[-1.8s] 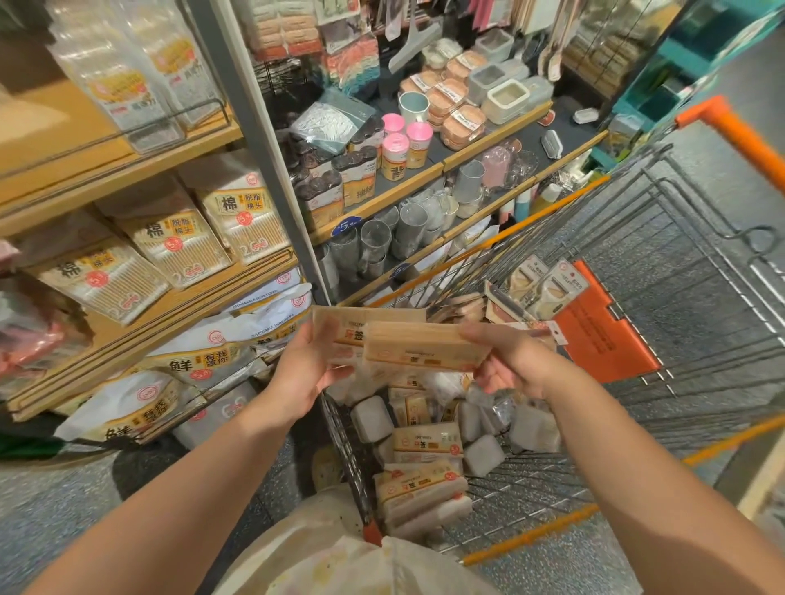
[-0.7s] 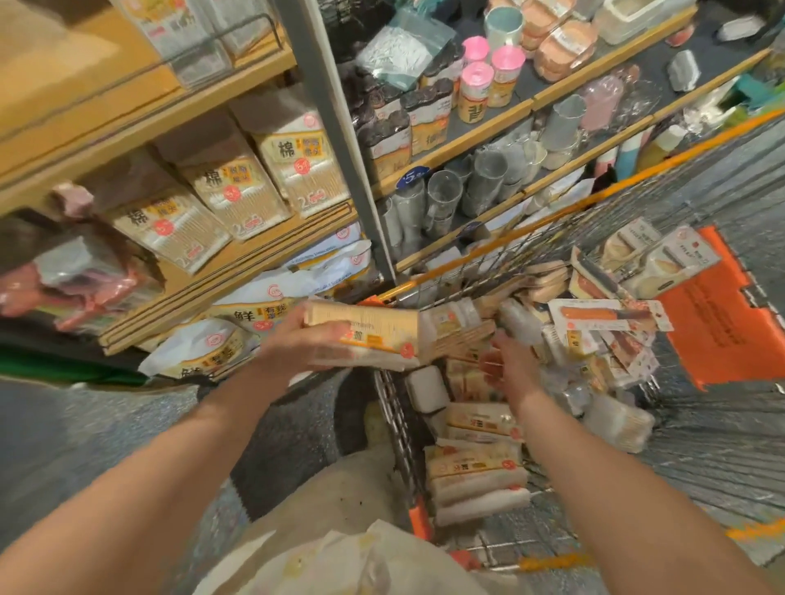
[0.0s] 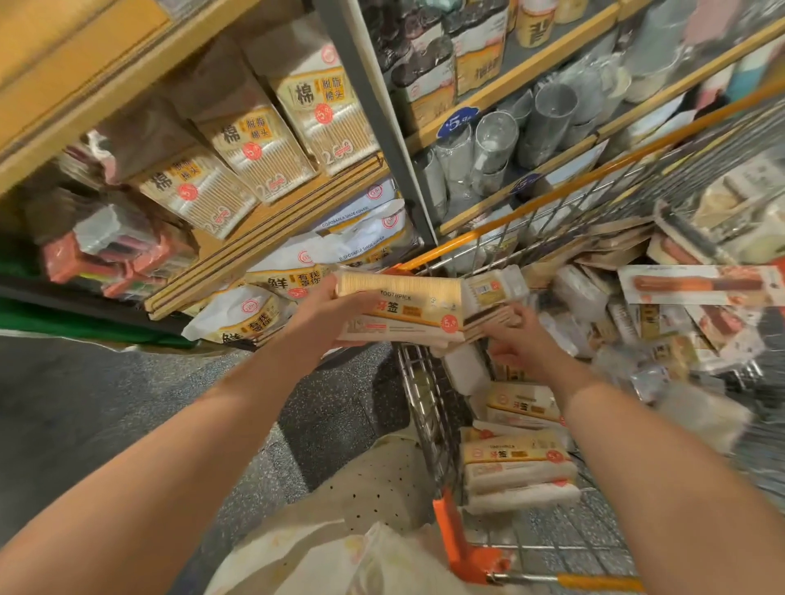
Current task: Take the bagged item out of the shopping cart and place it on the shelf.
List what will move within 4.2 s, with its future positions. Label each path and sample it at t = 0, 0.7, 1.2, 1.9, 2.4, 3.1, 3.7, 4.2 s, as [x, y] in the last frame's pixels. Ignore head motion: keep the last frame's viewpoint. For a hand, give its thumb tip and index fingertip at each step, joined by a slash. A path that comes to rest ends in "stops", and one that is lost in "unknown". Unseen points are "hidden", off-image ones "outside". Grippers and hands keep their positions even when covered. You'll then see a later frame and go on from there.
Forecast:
toothpick pack: [399, 335] [392, 337] [407, 323] [423, 442] [453, 502] [369, 495] [193, 450] outside
toothpick pack: [400, 307] [395, 308] [413, 292] [429, 415] [454, 456] [358, 451] [180, 425] outside
toothpick pack: [481, 326] [485, 352] [600, 318] [464, 393] [650, 451] [593, 441] [138, 423] outside
left hand: [380, 294]/[374, 286] [382, 300]/[375, 290] [385, 270]/[395, 261] [348, 366]/[401, 370] [376, 412]/[384, 392] [305, 425]/[317, 386] [75, 397]/[157, 344] outside
right hand: [486, 329]/[500, 312] [494, 344]/[510, 341] [671, 296]/[648, 323] [557, 514]/[549, 361] unknown

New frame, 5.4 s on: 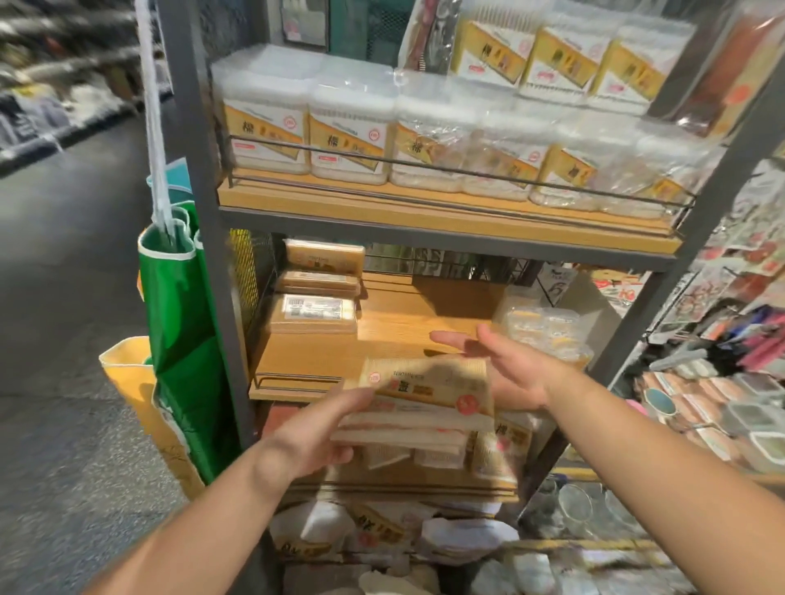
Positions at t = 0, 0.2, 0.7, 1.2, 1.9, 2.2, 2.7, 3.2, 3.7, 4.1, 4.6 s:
toothpick pack: [402, 439] [416, 436] [421, 375] [403, 304] [346, 336] [341, 337] hidden hidden hidden hidden hidden
toothpick pack: [411, 421] [426, 415] [418, 363] [399, 313] [346, 351] [338, 357] stops
toothpick pack: [423, 388] [437, 381] [421, 340] [400, 337] [347, 371] [336, 374] stops
toothpick pack: [315, 312] [315, 312] [315, 312] [315, 312] [315, 312] [315, 312] [312, 303] [346, 311] [351, 321] [342, 319] hidden
left hand: [381, 387]/[386, 394] [387, 385]/[401, 392] [388, 333]/[383, 328] [391, 339]/[370, 305] [328, 310]/[318, 304] [339, 319]/[321, 307] [333, 322]/[317, 308] [346, 319]/[322, 281] [344, 309]/[326, 288] [337, 305]/[324, 290] [335, 308]/[322, 290]
right hand: [461, 324]/[426, 340] [467, 342]/[439, 334] [453, 336]/[432, 340] [419, 345]/[427, 313] [359, 320]/[355, 325] [376, 294]/[347, 312] [318, 305]/[326, 320] [364, 303]/[354, 319] [381, 289]/[348, 313] [365, 283]/[340, 303] [319, 289]/[332, 269]

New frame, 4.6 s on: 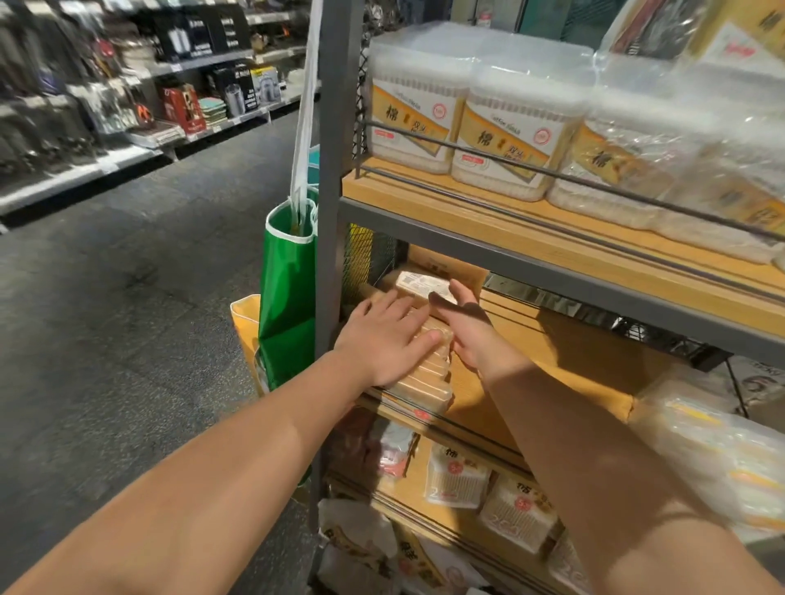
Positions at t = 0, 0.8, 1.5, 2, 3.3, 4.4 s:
toothpick pack: [424, 288] [431, 306] [428, 303] [428, 303] [428, 303] hidden
toothpick pack: [446, 267] [446, 267] [443, 266] [435, 286] [429, 286] hidden
left hand: [437, 328]/[430, 300] [441, 325]/[431, 296] [443, 317]/[431, 294] [443, 320]/[432, 295] [433, 337]/[428, 297] outside
right hand: [428, 298]/[449, 279] [461, 306]/[445, 336] [457, 274]/[467, 279] [468, 280]/[450, 301] [498, 281]/[473, 290] unknown

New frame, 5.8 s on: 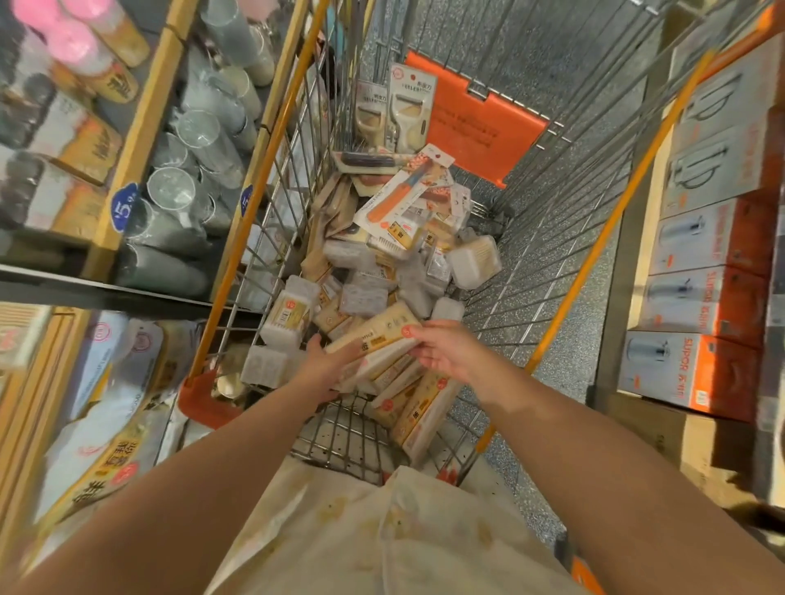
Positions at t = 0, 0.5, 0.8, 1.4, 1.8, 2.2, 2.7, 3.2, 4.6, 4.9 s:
toothpick pack: [378, 341] [317, 328] [321, 332] [354, 349] [341, 347] [325, 352] [321, 353] [324, 349] outside outside
toothpick pack: [427, 411] [427, 411] [418, 420] [364, 321] [343, 321] [320, 329] [317, 331] [309, 327] outside outside
toothpick pack: hidden [376, 354] [376, 354] [376, 354] [376, 354] [387, 347] [392, 345] [380, 363] outside outside
left hand: [361, 344]/[327, 338] [299, 329]/[292, 332] [307, 336]/[298, 334] [314, 309]/[310, 308] [320, 320]/[314, 319] [310, 340]/[302, 333] [307, 343]/[294, 328] [300, 336]/[285, 319] outside/[329, 532] outside
right hand: [403, 337]/[406, 334] [411, 347]/[425, 367] [414, 391]/[429, 382] [396, 312]/[391, 311] [405, 311]/[390, 326] [402, 371]/[411, 367] [393, 373]/[414, 372] [396, 369]/[402, 350] [420, 488]/[426, 404] outside/[118, 592]

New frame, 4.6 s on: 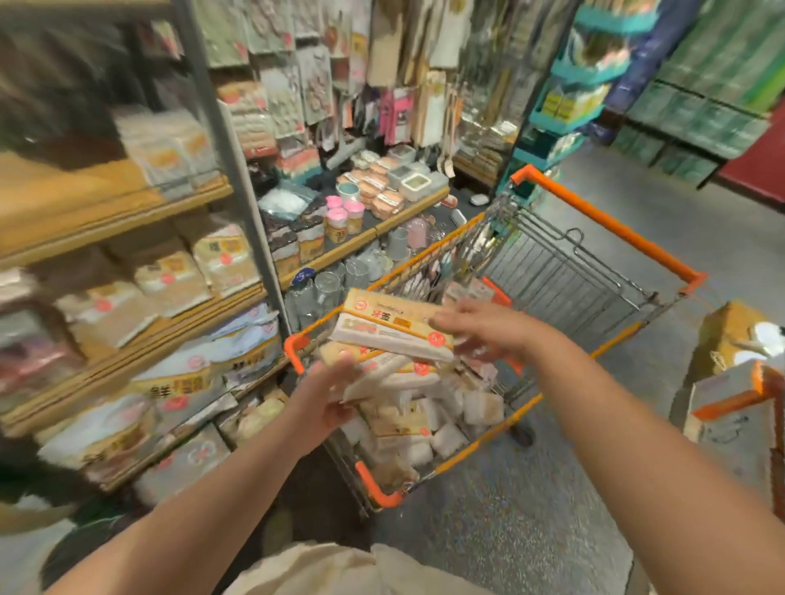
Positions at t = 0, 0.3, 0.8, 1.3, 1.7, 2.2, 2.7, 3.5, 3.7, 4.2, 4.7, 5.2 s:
toothpick pack: [405, 375] [298, 342] outside outside outside outside outside outside outside outside outside outside
toothpick pack: [365, 367] [242, 332] outside outside outside outside outside outside outside outside outside outside
toothpick pack: [395, 324] [278, 284] outside [15, 155] [30, 186] outside outside outside outside outside stops
left hand: [360, 360]/[364, 364] [241, 324]/[244, 316] outside outside outside outside outside outside outside outside outside outside
right hand: [428, 316]/[437, 323] [321, 288]/[324, 290] [39, 163]/[49, 167] [60, 139]/[63, 144] [59, 168]/[53, 167] [30, 142]/[8, 128] outside outside outside outside outside [9, 104]/[14, 114]

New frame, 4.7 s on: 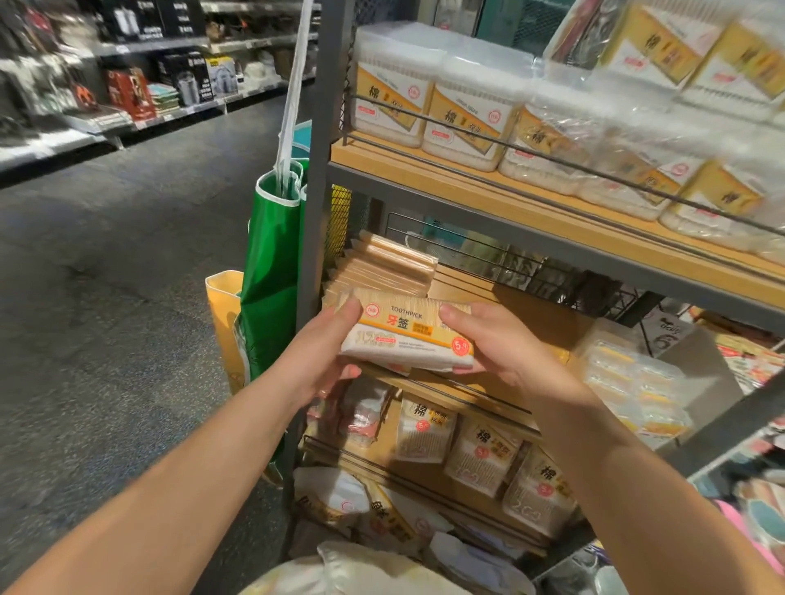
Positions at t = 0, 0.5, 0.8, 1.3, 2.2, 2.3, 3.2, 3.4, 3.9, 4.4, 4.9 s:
toothpick pack: [399, 364] [350, 308] [358, 305] [341, 314] [336, 322] [337, 322] [459, 321] [486, 313] [475, 286] [417, 243] [407, 234]
toothpick pack: [407, 331] [496, 280] [480, 300] [462, 273] [401, 240] stops
left hand: [357, 302]/[376, 316] [318, 295]/[329, 300] [322, 292]/[334, 295] [307, 302]/[316, 305] [299, 308]/[311, 311] [300, 305]/[313, 309] [392, 308]/[402, 311] [375, 304]/[394, 317] [347, 297]/[375, 310] [341, 296]/[361, 310] [331, 294]/[350, 307]
right hand: [436, 309]/[436, 325] [533, 286]/[529, 293] [507, 300]/[511, 299] [481, 273]/[485, 271] [422, 248]/[416, 255] [423, 251]/[417, 255] [501, 303]/[484, 316] [538, 301]/[520, 321] [509, 286]/[504, 288] [442, 246]/[441, 252] [430, 235]/[440, 243]

